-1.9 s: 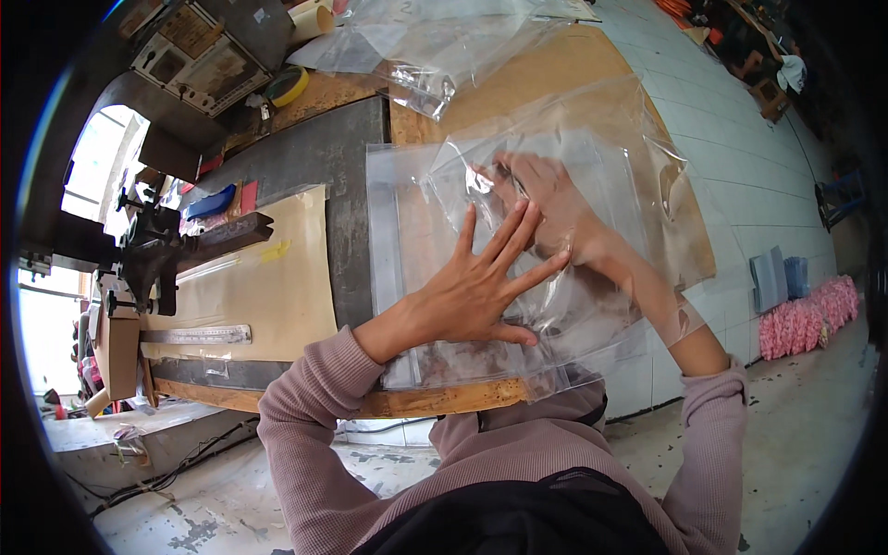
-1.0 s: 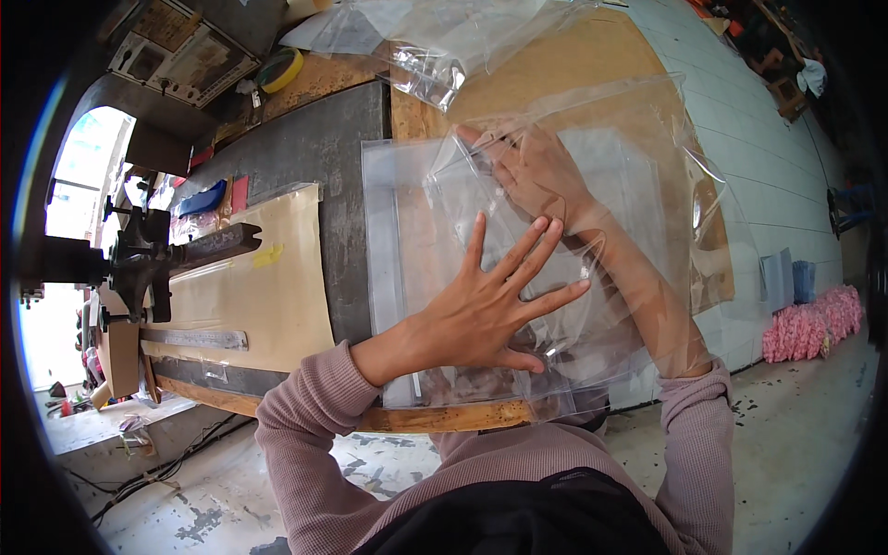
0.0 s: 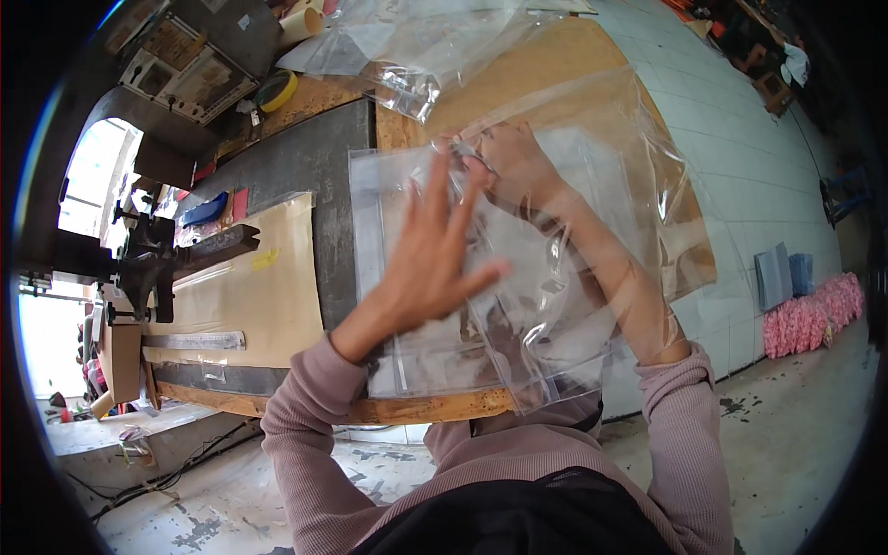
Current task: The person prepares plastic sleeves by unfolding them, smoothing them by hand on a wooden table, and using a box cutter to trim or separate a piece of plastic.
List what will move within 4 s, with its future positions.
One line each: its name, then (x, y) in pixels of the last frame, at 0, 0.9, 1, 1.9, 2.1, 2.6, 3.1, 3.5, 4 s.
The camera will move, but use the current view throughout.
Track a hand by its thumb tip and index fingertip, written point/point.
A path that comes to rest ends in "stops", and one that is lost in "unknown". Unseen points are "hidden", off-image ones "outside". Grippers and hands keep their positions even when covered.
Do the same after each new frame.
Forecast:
clear plastic sleeve: (572, 229) (578, 234) (579, 237) (564, 240) (563, 233) (568, 235) (613, 167) (626, 89) (557, 209)
left hand: (510, 278)/(481, 167) (480, 261)/(449, 142) (483, 261)/(451, 144) (545, 319)/(557, 246) unknown
right hand: (470, 165)/(452, 139) (507, 255)/(489, 199) (525, 299)/(508, 232) (583, 155)/(584, 119) (541, 147)/(523, 116) (580, 146)/(579, 101) (647, 73)/(638, 28) (501, 62)/outside (450, 184)/(426, 141)

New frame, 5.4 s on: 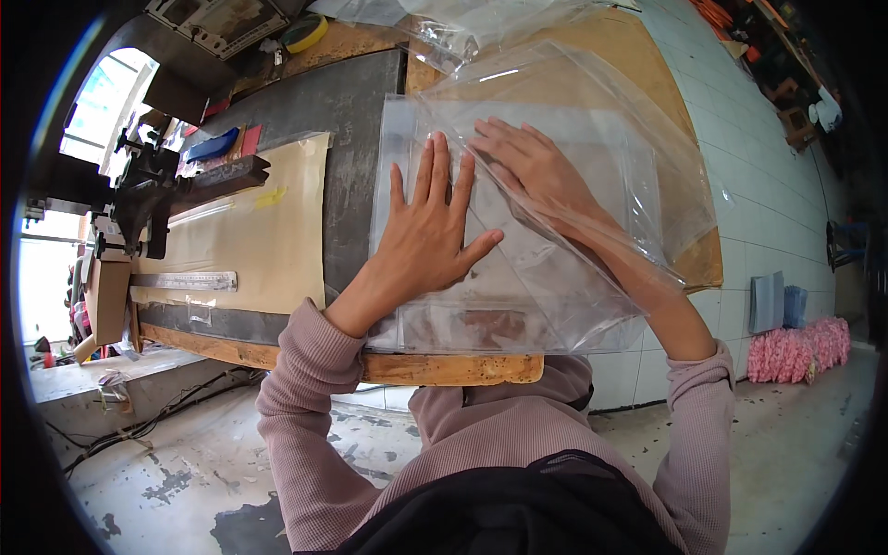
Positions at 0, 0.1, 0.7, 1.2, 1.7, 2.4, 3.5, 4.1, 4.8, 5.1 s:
clear plastic sleeve: (576, 187) (578, 186) (577, 180) (573, 181) (577, 186) (575, 181) (576, 174) (565, 166) (573, 177) (579, 177)
left hand: (493, 235)/(460, 156) (506, 266)/(482, 184) (556, 371)/(603, 321) (539, 383)/(599, 340) (530, 382)/(584, 335) (522, 230)/(508, 243) (438, 157)/(471, 133) (429, 125)/(426, 105) (454, 155)/(488, 139) (448, 137)/(456, 133)
right hand: (488, 175)/(476, 144) (489, 171)/(475, 143) (484, 164)/(468, 138) (478, 153)/(460, 131) (479, 130)/(460, 119) (471, 130)/(459, 122) (462, 142)/(452, 121) (463, 143)/(453, 128) (478, 150)/(466, 123) (484, 147)/(471, 114)

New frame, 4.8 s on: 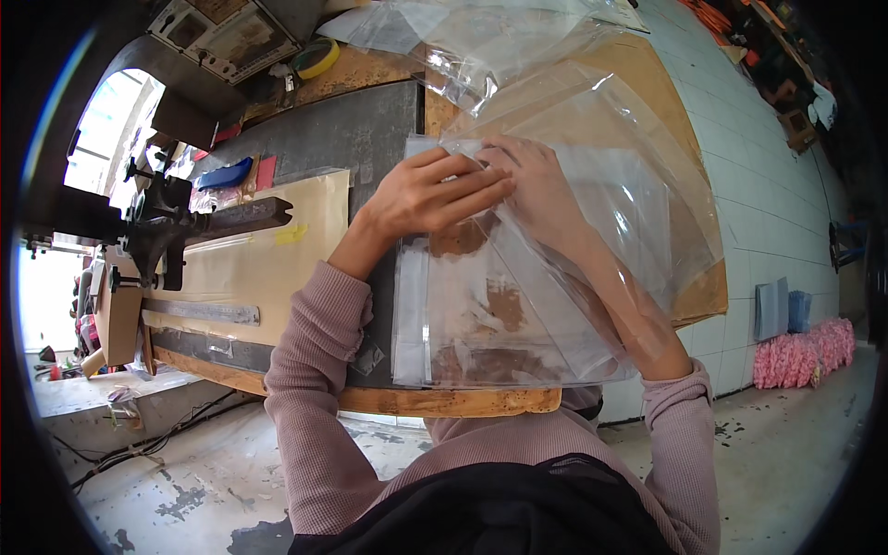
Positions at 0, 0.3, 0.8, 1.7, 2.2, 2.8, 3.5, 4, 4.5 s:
clear plastic sleeve: (590, 215) (595, 214) (584, 219) (584, 211) (595, 214) (595, 216) (589, 217) (591, 226) (597, 232)
left hand: (477, 194)/(511, 181) (471, 175)/(479, 173) (458, 164)/(486, 140) (452, 148)/(474, 99) (486, 178)/(537, 166) (466, 183)/(508, 173) (510, 277)/(556, 265) (504, 289)/(555, 272) (528, 313)/(572, 291)
right hand: (498, 186)/(486, 158) (503, 181)/(491, 149) (633, 384)/(653, 335) (602, 337)/(580, 312) (602, 351)/(575, 326) (589, 357)/(580, 327) (594, 355)/(583, 325) (598, 369)/(576, 344) (623, 302)/(618, 266)

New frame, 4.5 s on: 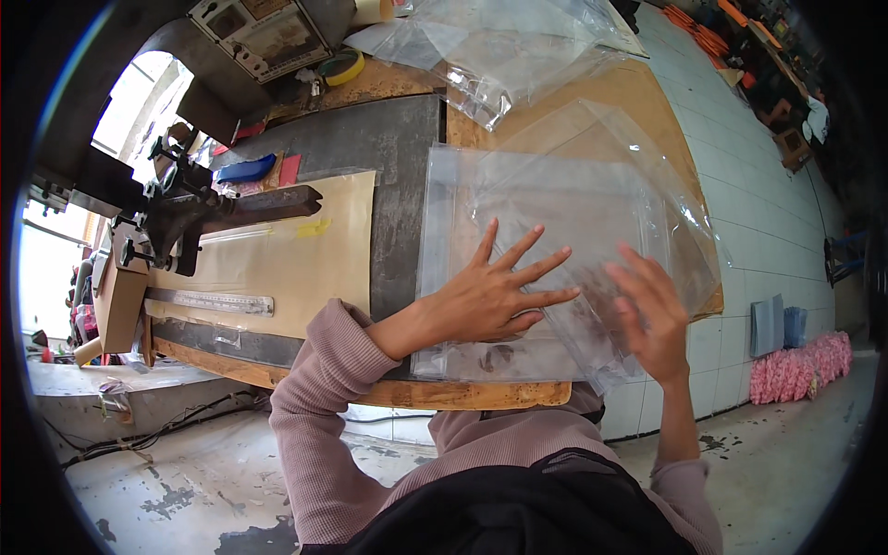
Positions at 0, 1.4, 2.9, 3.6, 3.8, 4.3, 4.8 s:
clear plastic sleeve: (597, 236) (576, 221) (564, 253) stops
left hand: (533, 314)/(574, 292) (550, 337)/(558, 309) (540, 360)/(584, 358) (507, 323)/(565, 314) (516, 324)/(571, 317) (519, 332)/(568, 320) (523, 337)/(568, 324)
right hand: (622, 299)/(617, 265) (602, 260)/(581, 228) (452, 223)/(431, 207) (460, 224)/(432, 209) (451, 234)/(427, 220) (455, 233)/(430, 220) (454, 241)/(439, 233)

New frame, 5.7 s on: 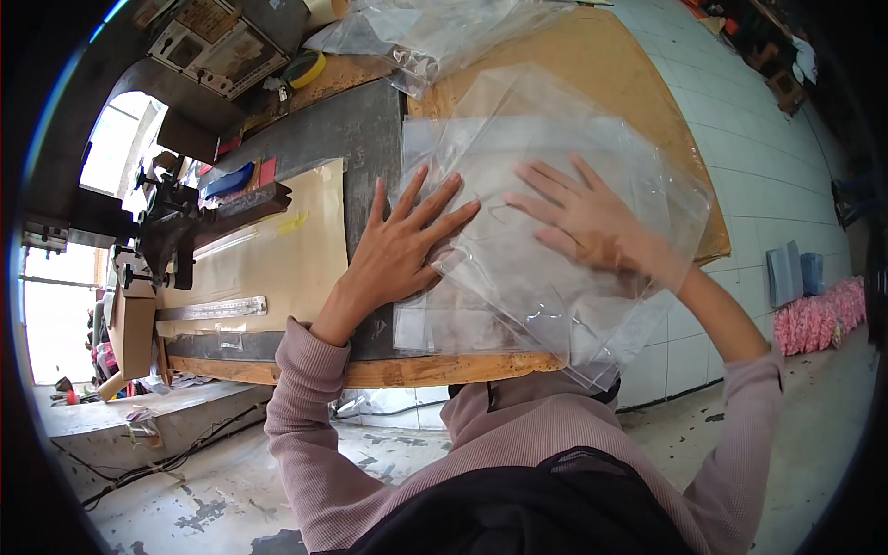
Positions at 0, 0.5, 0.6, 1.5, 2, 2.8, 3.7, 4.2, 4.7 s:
clear plastic sleeve: (562, 222) (544, 224) (547, 229) (546, 227) (552, 231) (548, 229) (458, 214) (536, 236) (540, 218)
left hand: (427, 266)/(479, 206) (507, 205)/(487, 140) (516, 192)/(491, 128) (496, 223)/(478, 160) (556, 342)/(521, 263) (576, 372)/(622, 353) (321, 297)/(313, 251) (414, 313)/(382, 279) (439, 332)/(417, 292)
right hand: (541, 237)/(511, 197) (655, 243)/(623, 215) (523, 115)/(501, 100) (492, 150)/(474, 110) (527, 294)/(511, 235) (736, 199)/(719, 180) (614, 239)/(596, 197) (668, 270)/(685, 234) (676, 220)/(678, 190)

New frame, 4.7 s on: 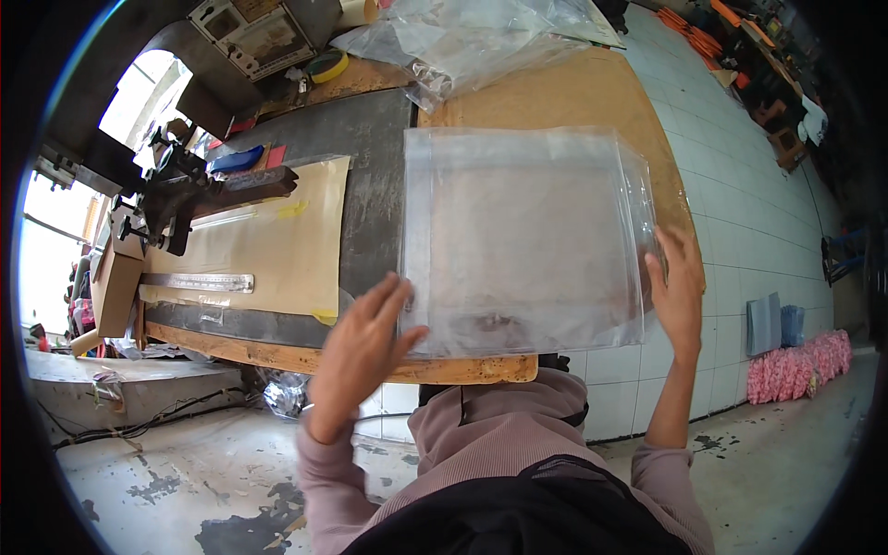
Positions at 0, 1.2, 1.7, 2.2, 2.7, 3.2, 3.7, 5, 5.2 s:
clear plastic sleeve: (488, 53) (488, 53) (488, 53) (482, 49) (582, 27) (714, 117) (597, 241) (594, 250) (607, 251)
left hand: (418, 331)/(402, 290) (519, 379)/(527, 304) (505, 380)/(516, 319) (487, 347)/(468, 297) (475, 335)/(462, 291) (498, 347)/(485, 295) (519, 380)/(465, 286) (546, 354)/(562, 326) (564, 360)/(601, 348)
right hand: (657, 254)/(662, 226) (560, 318)/(569, 251) (580, 296)/(575, 245) (462, 83)/(442, 62) outside (782, 182)/(772, 156) (486, 444)/(461, 395) (582, 359)/(577, 320) (583, 335)/(573, 281)

